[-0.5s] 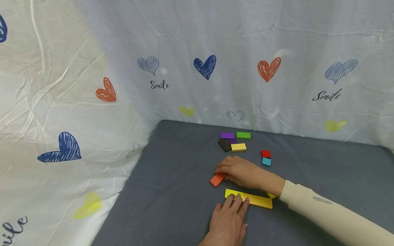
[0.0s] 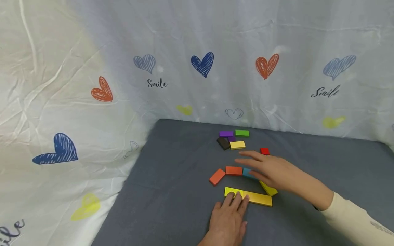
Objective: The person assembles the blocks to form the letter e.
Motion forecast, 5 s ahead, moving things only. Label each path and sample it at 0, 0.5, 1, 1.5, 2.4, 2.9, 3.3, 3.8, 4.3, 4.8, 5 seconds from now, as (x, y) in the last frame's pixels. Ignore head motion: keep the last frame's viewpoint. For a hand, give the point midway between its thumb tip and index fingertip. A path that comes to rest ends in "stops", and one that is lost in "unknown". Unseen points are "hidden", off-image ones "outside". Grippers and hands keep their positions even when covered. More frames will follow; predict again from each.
left hand: (249, 213) (249, 214) (250, 214) (251, 209) (212, 155) (212, 147) (217, 143) (223, 142) stops
right hand: (242, 169) (272, 199) (274, 215) stops

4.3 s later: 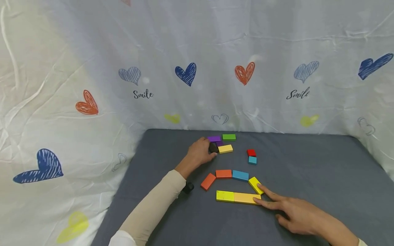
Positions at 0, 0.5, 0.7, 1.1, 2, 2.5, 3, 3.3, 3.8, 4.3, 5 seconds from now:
black rectangular block: (213, 148) (213, 145) (211, 146) (213, 169) (205, 214) (204, 207) (204, 201) (204, 200) stops
left hand: (211, 149) (211, 146) (210, 148) (211, 170) (209, 230) (210, 230) (209, 223) (208, 220) (207, 218) unknown

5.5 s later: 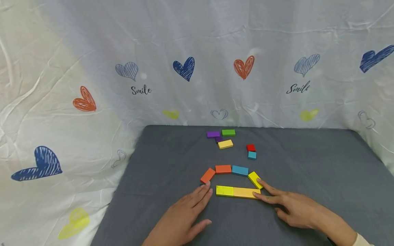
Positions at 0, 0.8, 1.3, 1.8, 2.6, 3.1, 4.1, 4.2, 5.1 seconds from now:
small red square block: (251, 148) (251, 148) (251, 148) (252, 149) (245, 146) (226, 153) (214, 188) stops
left hand: (211, 206) (239, 159) (247, 148) (252, 147) (245, 148) (227, 156) (216, 189) stops

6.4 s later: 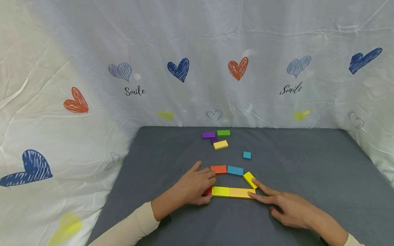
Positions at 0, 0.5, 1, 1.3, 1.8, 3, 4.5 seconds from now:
short pale yellow rectangular block: (220, 145) (220, 145) (220, 145) (220, 145) (221, 145) (222, 144) (218, 165)
left hand: (211, 190) (212, 190) (217, 166) (218, 146) (221, 143) (222, 146) (220, 169)

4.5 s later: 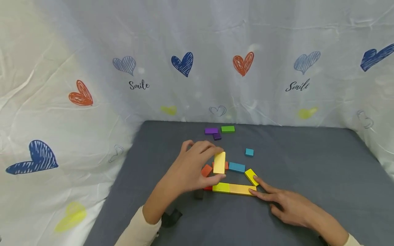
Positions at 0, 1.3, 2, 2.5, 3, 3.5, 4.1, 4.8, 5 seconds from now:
short pale yellow rectangular block: (219, 163) (199, 219) (201, 211) stops
left hand: (222, 166) (199, 239) (202, 230) (201, 227) (201, 227) (201, 226) (191, 202) (205, 139) (209, 134)

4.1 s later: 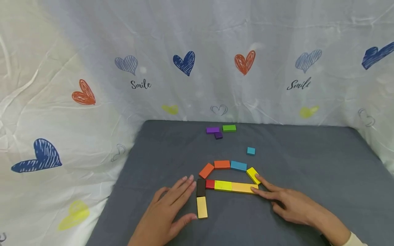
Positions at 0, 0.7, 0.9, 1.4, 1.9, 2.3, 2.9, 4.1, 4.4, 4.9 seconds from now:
purple rectangular block: (213, 130) (213, 130) (213, 130) (216, 131) (204, 135) hidden hidden (204, 236) (207, 240) (214, 235)
left hand: (194, 200) (208, 138) (210, 133) (213, 133) (198, 135) (180, 148) (168, 173) (205, 239) outside outside

